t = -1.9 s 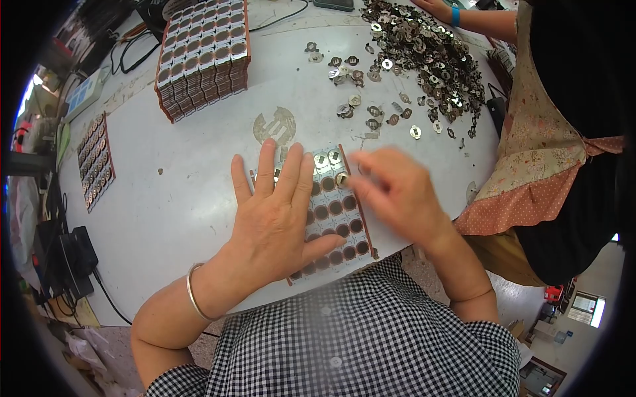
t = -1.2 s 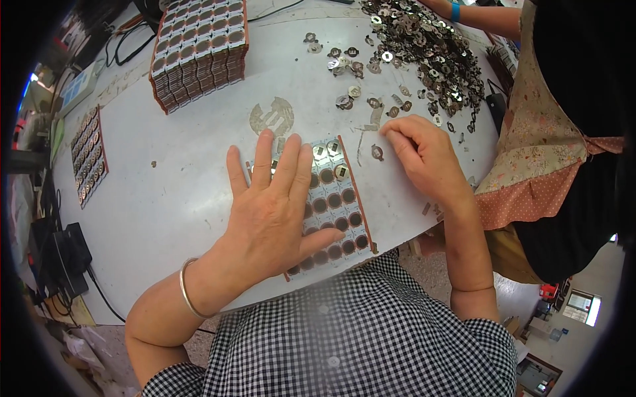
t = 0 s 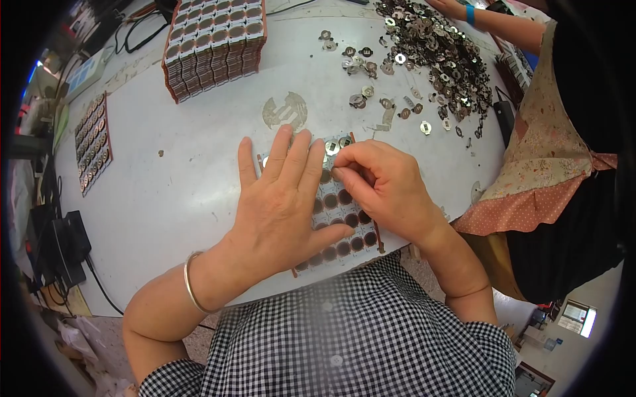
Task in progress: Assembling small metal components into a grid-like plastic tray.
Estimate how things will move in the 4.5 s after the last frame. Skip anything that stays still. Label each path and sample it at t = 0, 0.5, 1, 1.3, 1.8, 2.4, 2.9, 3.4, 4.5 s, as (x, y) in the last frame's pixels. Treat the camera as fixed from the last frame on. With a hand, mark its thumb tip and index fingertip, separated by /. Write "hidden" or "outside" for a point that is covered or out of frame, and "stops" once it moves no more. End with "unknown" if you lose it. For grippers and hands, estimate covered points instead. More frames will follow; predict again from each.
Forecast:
small round metal piece: hidden hidden hidden (365, 68) (394, 118) (344, 174) (322, 176) (323, 173) (338, 168)
left hand: (342, 230)/(316, 142) (343, 229)/(314, 144) (341, 231)/(312, 147) (342, 231)/(313, 147) (337, 231)/(312, 148) (336, 224)/(308, 141) (332, 215)/(307, 140) (326, 210)/(306, 140) (324, 218)/(301, 136)
right hand: (341, 171)/(342, 165) (343, 181)/(340, 163) (346, 178)/(344, 160) (374, 90)/(365, 74) (390, 117)/(380, 108) (348, 173)/(339, 165) (334, 176)/(321, 165) (329, 182)/(327, 165) (396, 142)/(387, 128)

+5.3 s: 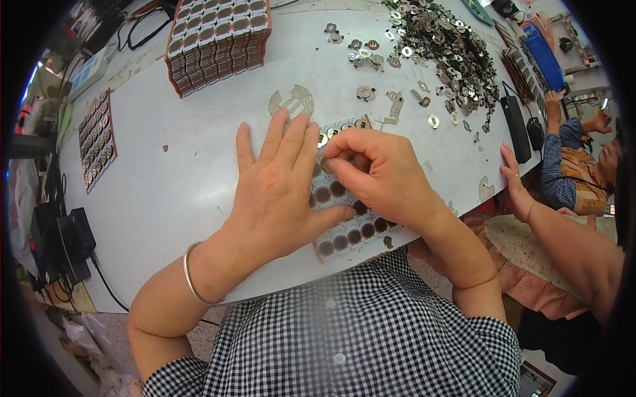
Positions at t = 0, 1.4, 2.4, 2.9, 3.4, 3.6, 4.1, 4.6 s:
small round metal piece: (366, 93) (366, 93) (354, 95) (396, 131) (387, 124) (340, 158) (320, 165) (317, 163)
left hand: (338, 211)/(310, 125) (336, 208)/(309, 131) (342, 216)/(309, 131) (340, 218)/(309, 129) (329, 216)/(294, 127) (334, 212)/(297, 123) (338, 206)/(303, 123) (334, 203)/(304, 123)
right hand: (334, 164)/(327, 157) (334, 176)/(331, 163) (359, 92)/(363, 83) (401, 133)/(403, 131) (391, 131)/(387, 119) (348, 160)/(346, 150) (328, 162)/(331, 158) (326, 161)/(328, 155)

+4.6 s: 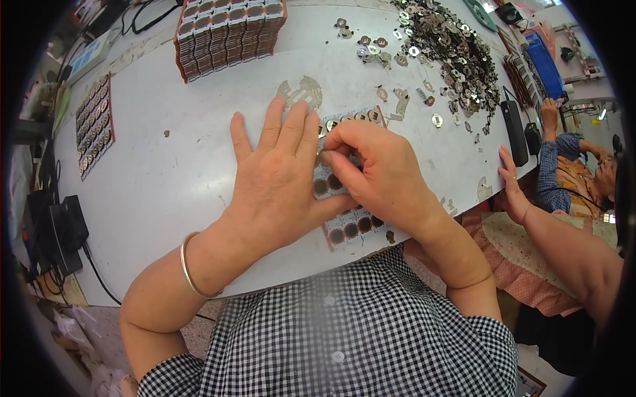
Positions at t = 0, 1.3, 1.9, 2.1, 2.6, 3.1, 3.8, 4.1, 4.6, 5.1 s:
grid tray with orange edges: (339, 186) (354, 176) (348, 191) (344, 202) (347, 201) (348, 201) (346, 218) (354, 170) (345, 168) (335, 166)
small round metal piece: (322, 156) (335, 146) (335, 146) (335, 146) (335, 146) (335, 146) (335, 146) (335, 146) (335, 146) hidden
small round metal piece: hidden (394, 90) (311, 160) (310, 163) (312, 156) (312, 159) (314, 166) (307, 160) (307, 160) hidden
left hand: (336, 197)/(310, 115) (336, 203)/(304, 116) (317, 186)/(289, 105) (313, 183)/(289, 105) (322, 181)/(290, 104) (324, 186)/(289, 106) (315, 186)/(288, 107) (319, 182)/(300, 107) (321, 184)/(305, 109) (316, 212)/(306, 125)
right hand: (331, 154)/(333, 148) (403, 92)/(395, 81) (326, 156)/(320, 153) (322, 157)/(318, 154) (322, 164)/(321, 151) (318, 169)/(325, 161) (321, 174)/(325, 165) (385, 97)/(377, 83) (383, 99)/(376, 86) (364, 97)/(365, 92)

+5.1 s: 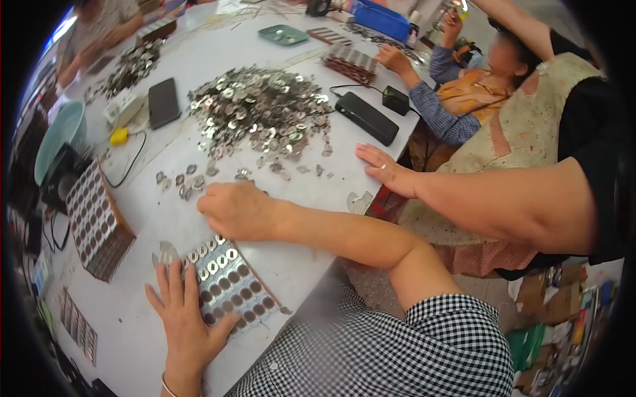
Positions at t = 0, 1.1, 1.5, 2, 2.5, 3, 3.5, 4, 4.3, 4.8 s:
small round metal piece: hidden (263, 199) (263, 199) (263, 199) (265, 190) (241, 265) stops
left hand: (236, 319)/(187, 269) (256, 313)/(199, 265) stops
right hand: (212, 218)/(211, 213) (249, 262)/(244, 258) (251, 263)/(244, 251) (254, 267)/(242, 254) (277, 191)/(267, 180) (247, 259)/(242, 254) (241, 265)/(240, 262) (241, 264)/(237, 263) (246, 267)/(236, 257) (246, 272)/(236, 262)

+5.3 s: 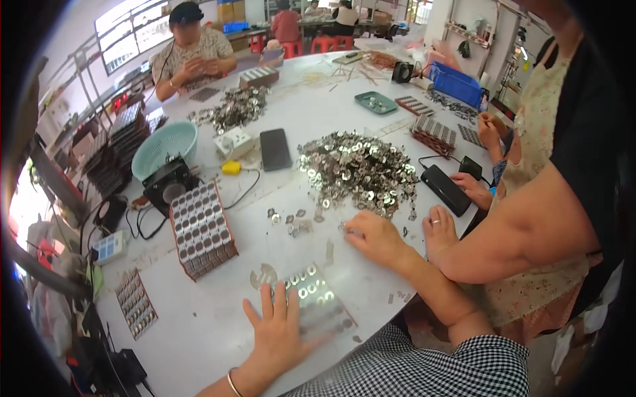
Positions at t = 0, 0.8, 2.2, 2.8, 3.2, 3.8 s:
small round metal piece: (343, 227) (348, 258) (311, 304) stops
right hand: (348, 236)/(348, 226) (349, 264)/(342, 248) (318, 302)/(316, 298) (320, 309)/(313, 299) (325, 294)/(320, 281) (343, 237)/(347, 233)

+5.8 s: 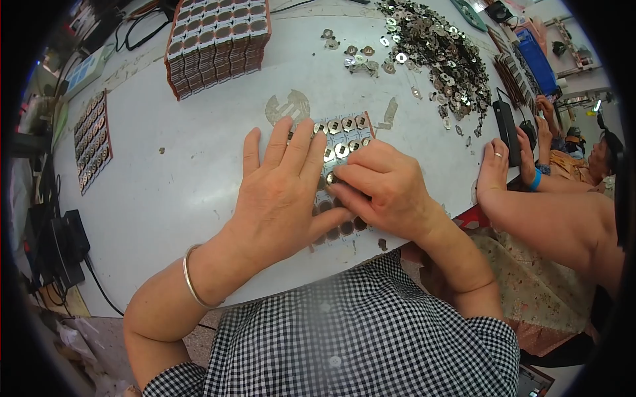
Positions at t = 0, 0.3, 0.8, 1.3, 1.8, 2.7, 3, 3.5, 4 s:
small round metal piece: hidden hidden (397, 88) (398, 159) (409, 150) (320, 184) (319, 187) (321, 183) (313, 188)
small round metal piece: hidden hidden (397, 89) (392, 153) stops
left hand: (333, 210)/(317, 136) (335, 215)/(313, 139) (336, 218)/(312, 140) (327, 215)/(309, 141) (329, 215)/(307, 137) (323, 214)/(299, 124) (325, 213)/(301, 123) (326, 212)/(300, 126) (315, 211)/(291, 129)
right hand: (340, 188)/(340, 173) (378, 102)/(378, 84) (409, 89)/(403, 78) (415, 163)/(414, 141) (408, 157)/(414, 149) (340, 189)/(326, 180) (331, 184)/(325, 177) (330, 190)/(330, 173) (322, 196)/(320, 184)

